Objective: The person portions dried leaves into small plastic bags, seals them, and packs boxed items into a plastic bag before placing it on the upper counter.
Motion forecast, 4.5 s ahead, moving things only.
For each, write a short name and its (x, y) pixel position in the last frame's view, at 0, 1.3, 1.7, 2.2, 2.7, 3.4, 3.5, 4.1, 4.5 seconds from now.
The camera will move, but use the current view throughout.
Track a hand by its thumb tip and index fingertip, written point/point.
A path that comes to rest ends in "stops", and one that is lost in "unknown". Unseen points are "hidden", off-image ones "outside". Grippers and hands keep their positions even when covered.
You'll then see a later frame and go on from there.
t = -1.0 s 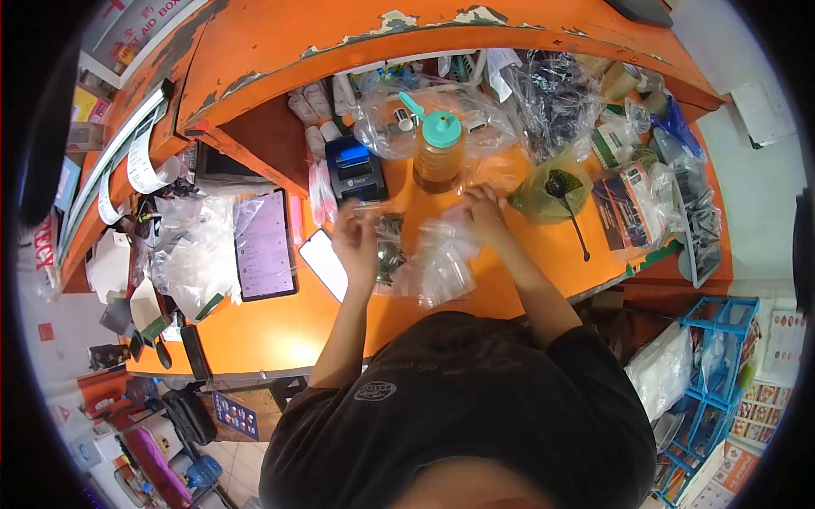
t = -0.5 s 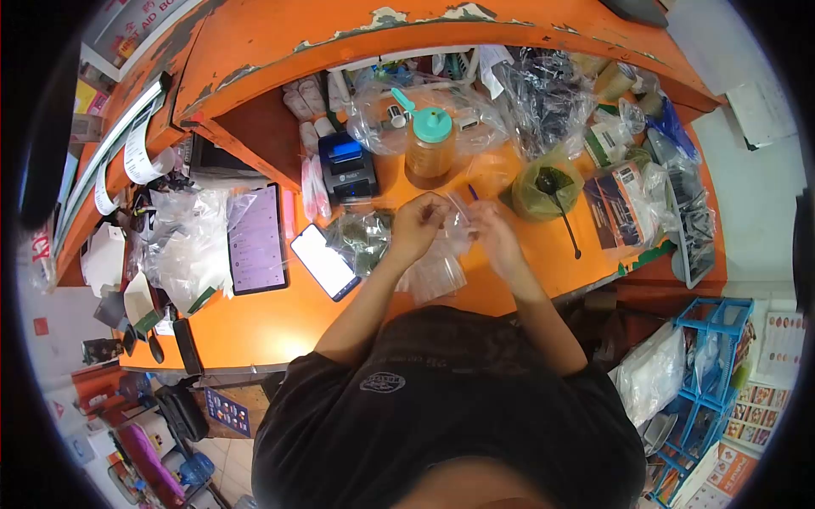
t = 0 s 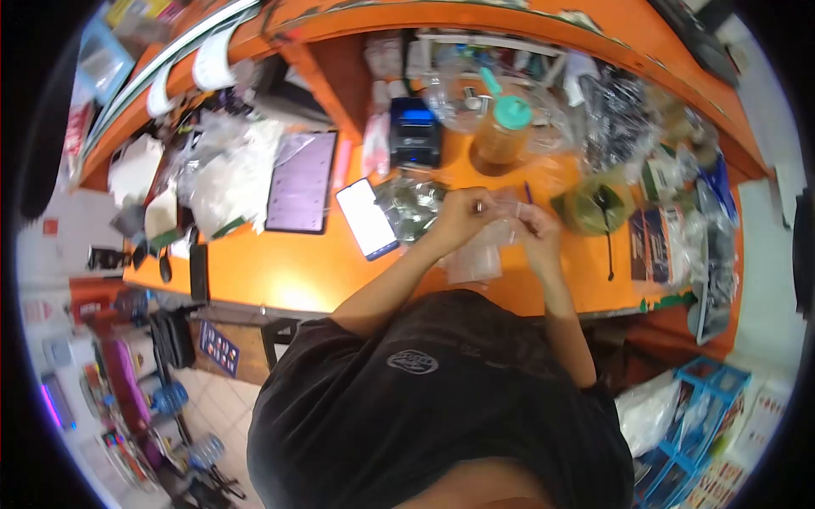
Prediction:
small empty clear zip bag: (504, 214) (499, 220) (537, 210) (554, 222) (559, 201) (541, 230) (546, 229) (519, 219) (523, 225)
orange, white and blue boxes in a clear plastic bag: hidden hidden hidden hidden hidden (651, 319) (651, 319) (610, 261) (602, 250)
long black spoon: (607, 235) (607, 235) (607, 235) (607, 235) (607, 226) (626, 234) (629, 230) hidden hidden
left hand: (502, 214)/(495, 212) (498, 263)/(501, 194) (537, 225)/(540, 196) (554, 239)/(560, 200) (571, 222)/(571, 188) (553, 220)/(553, 204) (557, 231)/(559, 217) (531, 248)/(535, 236) (526, 250)/(527, 242)
right hand: (513, 218)/(510, 209) (500, 221)/(508, 233) (553, 224)/(560, 207) (553, 239)/(553, 234) (612, 240)/(620, 241) (622, 221)/(627, 219) (626, 223)/(630, 222) (660, 260)/(680, 249) (636, 265)/(642, 255)

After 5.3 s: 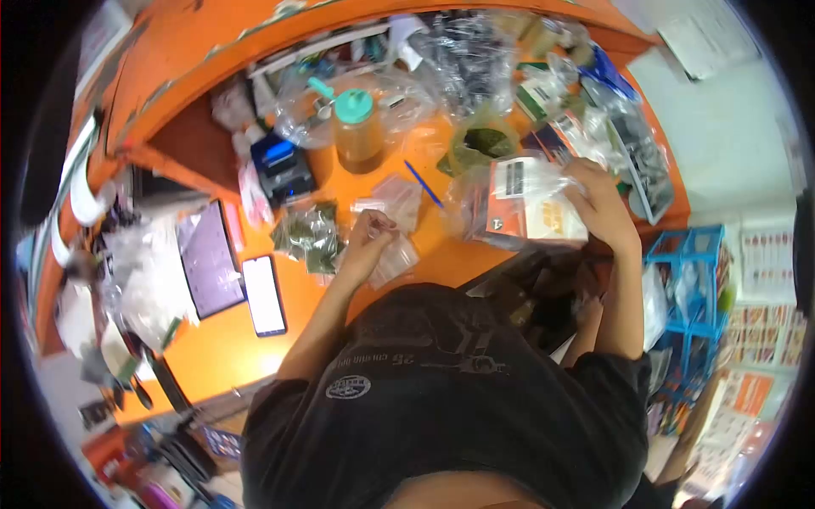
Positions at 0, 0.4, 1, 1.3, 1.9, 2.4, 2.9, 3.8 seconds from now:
small empty clear zip bag: (379, 214) hidden hidden hidden hidden hidden hidden (353, 220)
orange, white and blue boxes in a clear plastic bag: (525, 204) (396, 225) (352, 258) (348, 262) (345, 260) (344, 257) (441, 173) outside
left hand: (391, 236)/(387, 225) (339, 229)/(376, 215) (313, 247)/(345, 229) (321, 248)/(352, 233) (321, 243)/(347, 230) (326, 241)/(349, 230) (351, 239)/(371, 230) (343, 228)/(326, 207)
right hand: (571, 192)/(567, 174) (432, 245)/(437, 230) (359, 304)/(359, 285) (349, 310)/(351, 283) (354, 306)/(336, 284) (351, 304)/(334, 278) (569, 110)/(578, 88) outside

